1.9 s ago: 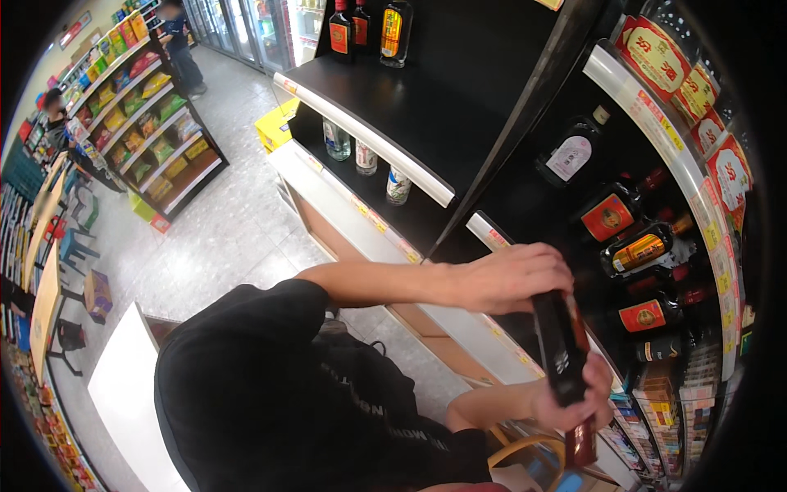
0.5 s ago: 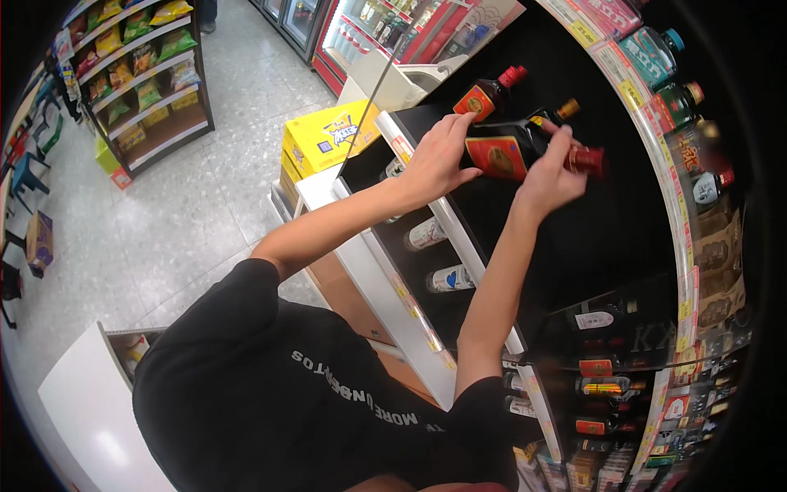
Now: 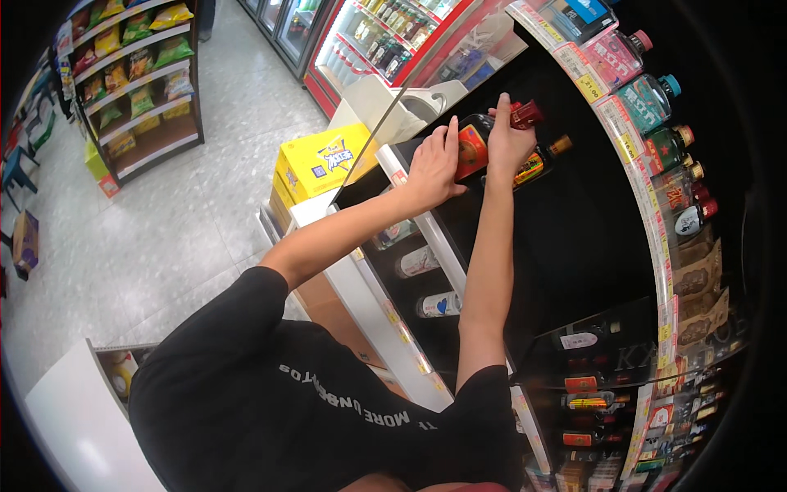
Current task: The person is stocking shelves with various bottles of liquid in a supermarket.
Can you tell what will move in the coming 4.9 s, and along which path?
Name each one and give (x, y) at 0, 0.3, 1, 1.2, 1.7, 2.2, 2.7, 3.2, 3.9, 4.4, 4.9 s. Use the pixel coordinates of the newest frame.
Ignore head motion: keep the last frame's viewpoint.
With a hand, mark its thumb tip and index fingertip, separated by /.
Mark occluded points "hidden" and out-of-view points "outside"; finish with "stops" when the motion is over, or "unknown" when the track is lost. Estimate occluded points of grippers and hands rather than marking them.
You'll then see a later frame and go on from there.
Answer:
large dark liquor bottle with red label: (584, 384) (584, 384) (584, 384) (584, 384) (584, 384) (584, 384) (584, 384) (579, 368) (569, 367) (565, 368) (569, 405)
left hand: (462, 188)/(453, 118) (460, 188)/(448, 120) (455, 183)/(444, 116) (455, 183)/(445, 116) (457, 208)/(450, 156) (418, 314)/(423, 311) (444, 411)/(453, 406) (425, 421)/(433, 413) (510, 420)/(524, 409) (547, 386)/(557, 349) (548, 408)/(567, 386)
right hand: (502, 94)/(502, 112) (491, 92)/(494, 113) (511, 141)/(526, 139) (498, 202)/(512, 193) (438, 277)/(443, 269) (421, 338)/(425, 335) (524, 421)/(523, 416) (613, 359)/(621, 363) (607, 352)/(600, 351) (601, 359)/(595, 354) (595, 413)/(592, 416)

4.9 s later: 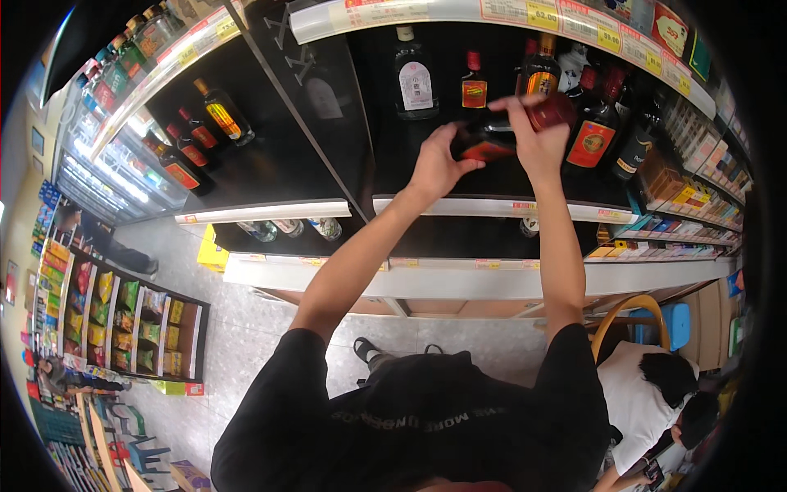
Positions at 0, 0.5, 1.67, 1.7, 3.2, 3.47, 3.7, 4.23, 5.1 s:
large dark liquor bottle with red label: (494, 138) (468, 274) (215, 136) (216, 134) (220, 135) (212, 140) stops
left hand: (485, 169)/(467, 129) (433, 282)/(427, 242) (241, 168)/(206, 153) (243, 166)/(208, 151) (259, 165)/(232, 148) (254, 169)/(231, 153) (241, 201)/(220, 174) (312, 307)/(312, 287) (443, 312)/(451, 286)
right hand: (510, 103)/(514, 109) (505, 291)/(514, 275) (199, 98)/(204, 104) (201, 97)/(206, 103) (195, 109)/(215, 92) (194, 110)/(210, 93) (197, 147)/(203, 128) (286, 275)/(289, 271) (525, 214)/(521, 206)

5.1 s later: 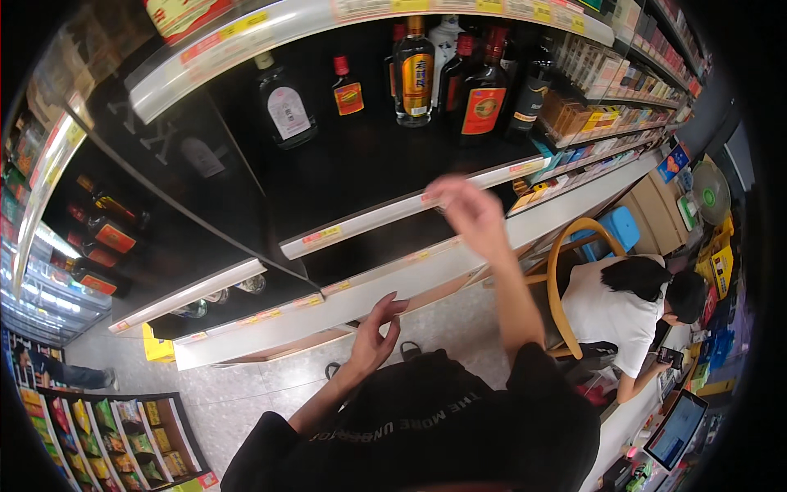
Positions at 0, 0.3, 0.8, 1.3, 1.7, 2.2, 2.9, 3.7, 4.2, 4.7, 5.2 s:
large dark liquor bottle with red label: (484, 103) (484, 103) (479, 103) (473, 110) (444, 120) (385, 271) (163, 307) (123, 260) (116, 251) (114, 255) (111, 260)
left hand: (394, 321)/(391, 294) (416, 319)/(413, 292) (390, 327)/(383, 305) (422, 271)/(419, 241) (432, 171)/(387, 125) (384, 305)/(351, 277) (189, 322)/(151, 308) (141, 280)/(123, 276) (157, 285)/(127, 275) (157, 286)/(135, 273) (155, 299)/(140, 283)
right hand: (439, 202)/(432, 196) (493, 73)/(510, 55) (464, 46)/(471, 45) (464, 50)/(464, 52) (479, 62)/(474, 64) (444, 239)/(442, 235) (135, 292)/(142, 283) (82, 227)/(93, 220) (81, 223)/(93, 206) (79, 233)/(93, 201) (145, 316)/(132, 310)

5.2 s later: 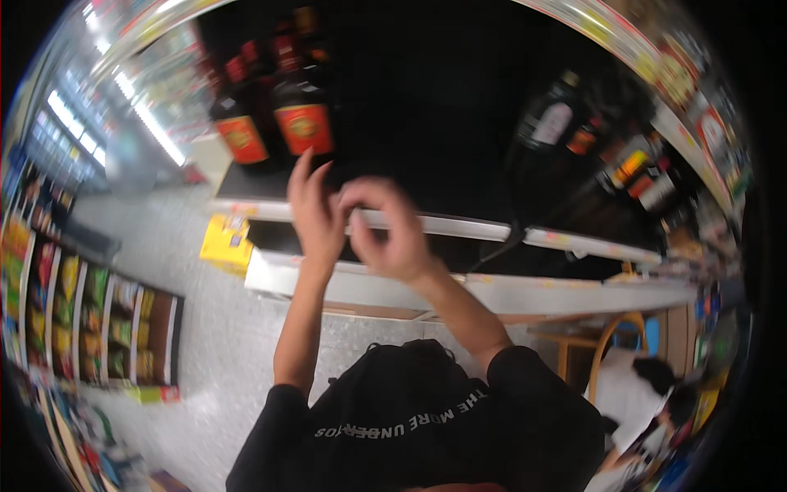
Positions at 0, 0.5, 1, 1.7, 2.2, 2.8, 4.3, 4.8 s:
clear bottle with gold cap and yellow label: (628, 167) (628, 167) (628, 167) (628, 167) (615, 158) (612, 169) (502, 271) (412, 118)
left hand: (332, 196)/(328, 167) (425, 300)/(425, 289) (485, 307)/(490, 294) (517, 322)/(521, 316) (509, 320)/(511, 313) (524, 325)/(527, 318) (439, 285)/(420, 254) (385, 299)/(370, 281)
right hand: (358, 212)/(352, 195) (422, 317)/(422, 311) (491, 320)/(492, 315) (650, 151)/(660, 146) (633, 120)/(642, 117) (627, 124)/(623, 117) (558, 276)/(559, 266) (417, 53)/(413, 64)

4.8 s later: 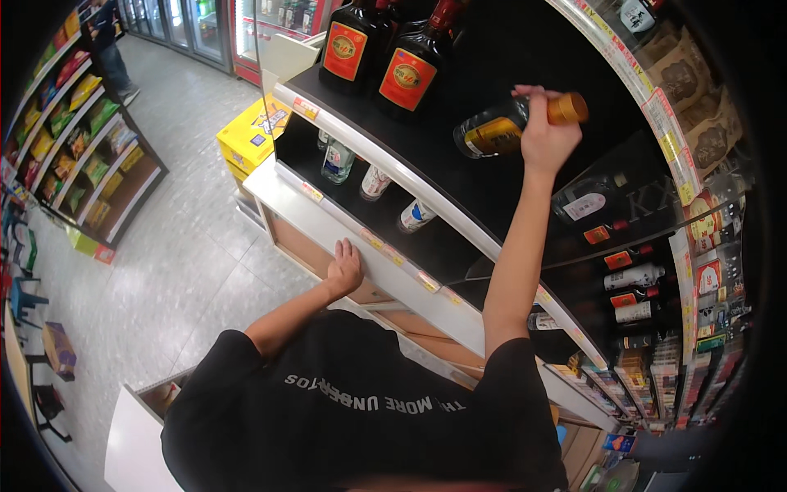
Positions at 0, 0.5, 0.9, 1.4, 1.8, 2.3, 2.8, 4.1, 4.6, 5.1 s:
clear bottle with gold cap and yellow label: (502, 130) (482, 94) (475, 83) (474, 81) stops
clear bottle with pale arched label: (587, 203) (587, 203) (587, 203) (587, 203) (587, 203) (587, 203) (587, 203) (568, 189) (572, 195) (605, 274)
left hand: (359, 270)/(355, 248) (353, 274)/(358, 252) (347, 277)/(357, 254) (346, 278)/(357, 254) (340, 275)/(353, 253) (338, 278)/(354, 253) (370, 328)/(376, 296) (387, 352)/(381, 332) (477, 339)/(484, 316) (550, 308)/(552, 276)
right hand: (537, 88)/(528, 94) (500, 48)/(496, 52) (489, 39)/(487, 44) (500, 33)/(516, 37) (551, 85)/(550, 74) (373, 290)/(374, 281) (399, 344)/(404, 334) (588, 145)/(588, 140) (594, 158)/(584, 163) (635, 266)/(627, 259)

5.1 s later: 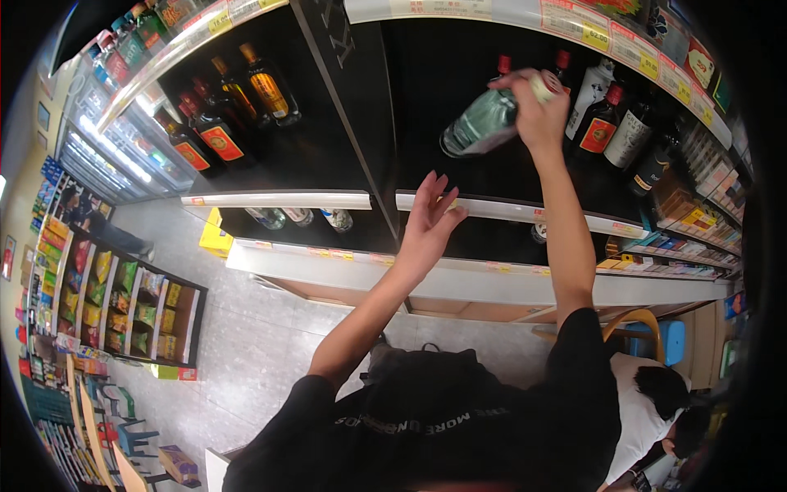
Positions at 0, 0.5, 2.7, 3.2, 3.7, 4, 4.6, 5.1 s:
clear bottle with pale arched label: (487, 121) (440, 255) hidden hidden hidden (269, 116) stops
left hand: (454, 208)/(440, 174) (432, 285)/(412, 234) (347, 283)/(340, 269) (346, 283)/(339, 269) (349, 285)/(341, 270) (346, 286)/(338, 268) (339, 281)/(332, 270) (369, 273)/(339, 261)
right hand: (511, 78)/(500, 81) (535, 256)/(513, 248) unknown

